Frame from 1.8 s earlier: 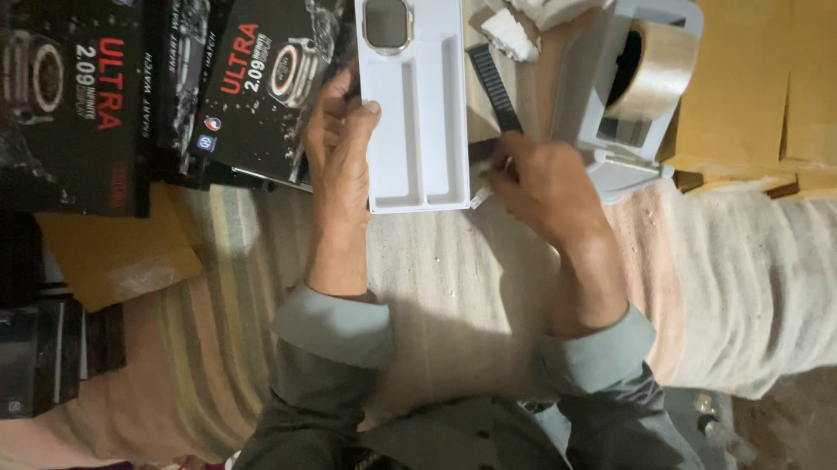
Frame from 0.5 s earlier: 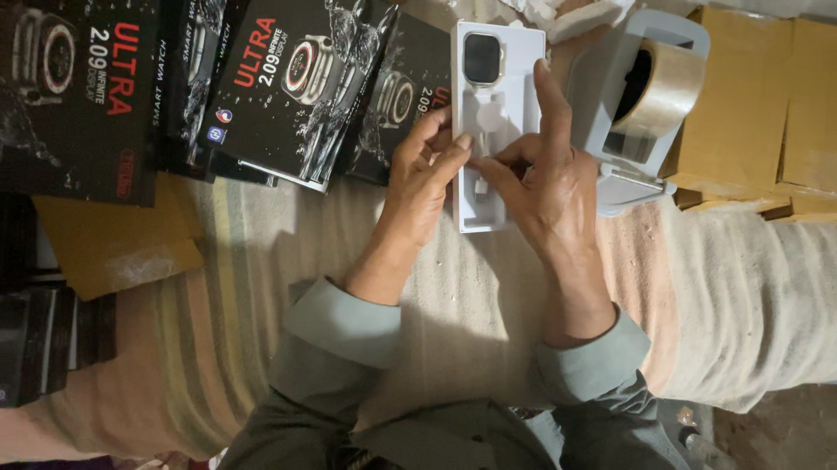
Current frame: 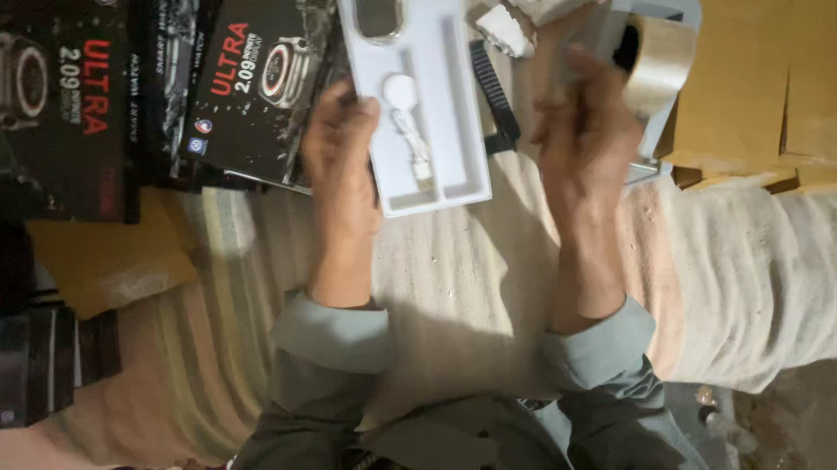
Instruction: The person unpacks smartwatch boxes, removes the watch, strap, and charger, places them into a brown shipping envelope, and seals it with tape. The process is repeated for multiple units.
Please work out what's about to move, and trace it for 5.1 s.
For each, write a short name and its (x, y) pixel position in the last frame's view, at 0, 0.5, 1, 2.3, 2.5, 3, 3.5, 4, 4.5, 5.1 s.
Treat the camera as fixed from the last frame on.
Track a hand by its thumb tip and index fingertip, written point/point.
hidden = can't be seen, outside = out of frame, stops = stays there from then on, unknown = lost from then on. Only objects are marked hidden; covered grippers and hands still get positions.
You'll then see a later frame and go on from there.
white plastic tray with smartwatch: (416, 98) (400, 89) (421, 86) (410, 83) (419, 92) (427, 90) (425, 91) (425, 91) (441, 82) (546, 92)
white charging cable: (408, 127) (400, 120) (415, 125) (404, 124) (409, 130) (417, 134) (414, 133) (414, 129) (431, 126) (512, 134)
dark ribbed strap half: (493, 91) (498, 79) (466, 93) (440, 111) (446, 121) (450, 100) (453, 109) (452, 110) (465, 84) (566, 98)
dark ribbed strap half with buckle: hidden hidden hidden (513, 95) (502, 85) (451, 138) (456, 138) (454, 138) (467, 113) (556, 126)
left hand: (372, 110)/(367, 81) (359, 99)/(351, 70) (381, 100)/(377, 70) (368, 98)/(363, 69) (372, 99)/(376, 72) (386, 101)/(380, 70) (377, 97)/(385, 71) (383, 101)/(384, 70) (396, 103)/(399, 71) (418, 112)/(375, 72)
right hand: (574, 92)/(569, 62) (498, 103)/(511, 90) (487, 116)/(493, 106) (533, 90)/(528, 77) (523, 101)/(528, 87) (466, 133)/(461, 114) (504, 106)/(524, 51) (457, 181)/(484, 53) (465, 136)/(510, 56) (598, 91)/(570, 72)

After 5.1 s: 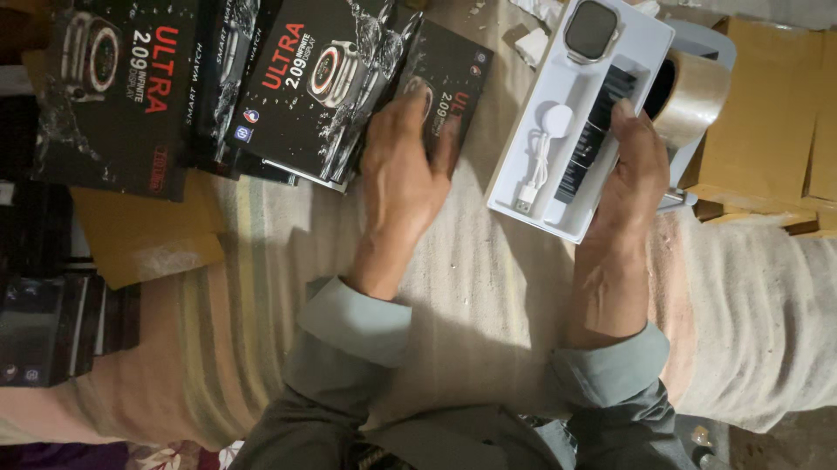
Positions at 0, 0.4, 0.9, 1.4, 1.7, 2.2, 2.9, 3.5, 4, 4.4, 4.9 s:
white plastic tray with smartwatch: (579, 117) (607, 109) (520, 134) (385, 105) (375, 105) (377, 105) (403, 112) (452, 125) (557, 224) (617, 185) (567, 162)
white charging cable: (543, 154) (563, 147) (491, 179) (390, 142) (380, 138) (385, 141) (406, 149) (442, 167) (509, 243) (568, 176) (523, 151)
dark ribbed strap half: (599, 124) (624, 122) (544, 144) (421, 85) (407, 86) (413, 87) (438, 92) (479, 122) (570, 248) (603, 217) (551, 187)
dark ribbed strap half with buckle: (586, 150) (605, 153) (535, 173) (431, 114) (419, 111) (424, 115) (447, 126) (481, 154) (545, 268) (575, 219) (523, 191)
black ULTRA box lid: (435, 94) (428, 104) (444, 105) (448, 123) (592, 123) (518, 184) (502, 203) stops
white instruction leaflet: hidden hidden hidden hidden (451, 85) (451, 85) (510, 111) (581, 143) (595, 298) (612, 285) (558, 260)
left hand: (455, 127)/(418, 87) (451, 163)/(433, 94) (462, 137)/(485, 123) (353, 108)/(358, 85) (338, 103)/(346, 91) (344, 99)/(356, 92) (374, 102)/(377, 89) (416, 115)/(429, 96) (537, 205)/(552, 196) (503, 158)/(551, 152) (464, 121)/(506, 123)
right hand: (630, 120)/(604, 100) (658, 115)/(623, 95) (565, 134)/(547, 138) (464, 145)/(506, 103) (585, 98)/(626, 88) (446, 223)/(437, 195) (440, 71)/(463, 59) (630, 126)/(639, 116) (624, 269)/(603, 251) (651, 214)/(624, 205) (588, 265)/(599, 229)

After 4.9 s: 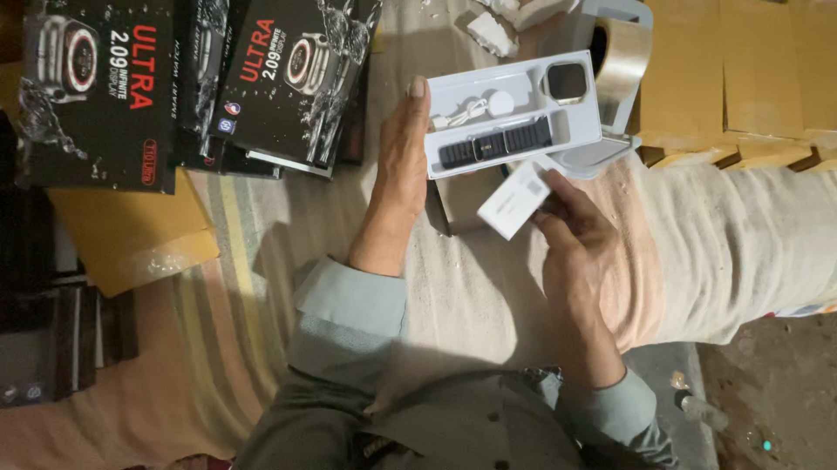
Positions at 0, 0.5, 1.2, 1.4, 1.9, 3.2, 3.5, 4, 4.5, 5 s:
white plastic tray with smartwatch: (513, 115) (505, 114) (508, 127) (505, 121) (494, 110) (473, 94) (501, 140) (502, 140) (497, 145) (502, 156)
dark ribbed strap half: (502, 141) (494, 141) (489, 155) (494, 149) (484, 141) (468, 125) hidden hidden hidden hidden
dark ribbed strap half with buckle: (479, 149) (472, 148) (473, 157) (471, 152) (458, 145) (439, 134) (463, 171) hidden hidden hidden
black ULTRA box lid: (466, 170) (466, 170) (466, 170) (466, 170) (470, 175) (600, 221) (579, 138) (540, 141) (499, 143) (501, 157)
white instruction leaflet: (518, 197) (549, 192) (492, 104) (476, 100) (469, 96) (448, 84) (469, 121) hidden hidden hidden
left hand: (415, 87)/(454, 91) (405, 88)/(444, 92) (419, 84)/(460, 90) (405, 82)/(452, 86) (382, 83)/(426, 76) (353, 69)/(405, 66) (403, 93)/(442, 97) (411, 93)/(454, 114) (415, 112)/(451, 81) (433, 121)/(451, 113)
right hand: (546, 211)/(551, 178) (562, 204)/(571, 205) (515, 122)/(508, 104) (538, 157)/(542, 135) (478, 242)/(488, 228) (576, 250)/(660, 188) (576, 236)/(638, 114) (540, 230)/(587, 108) (518, 198)/(529, 114) (548, 177)/(546, 155)

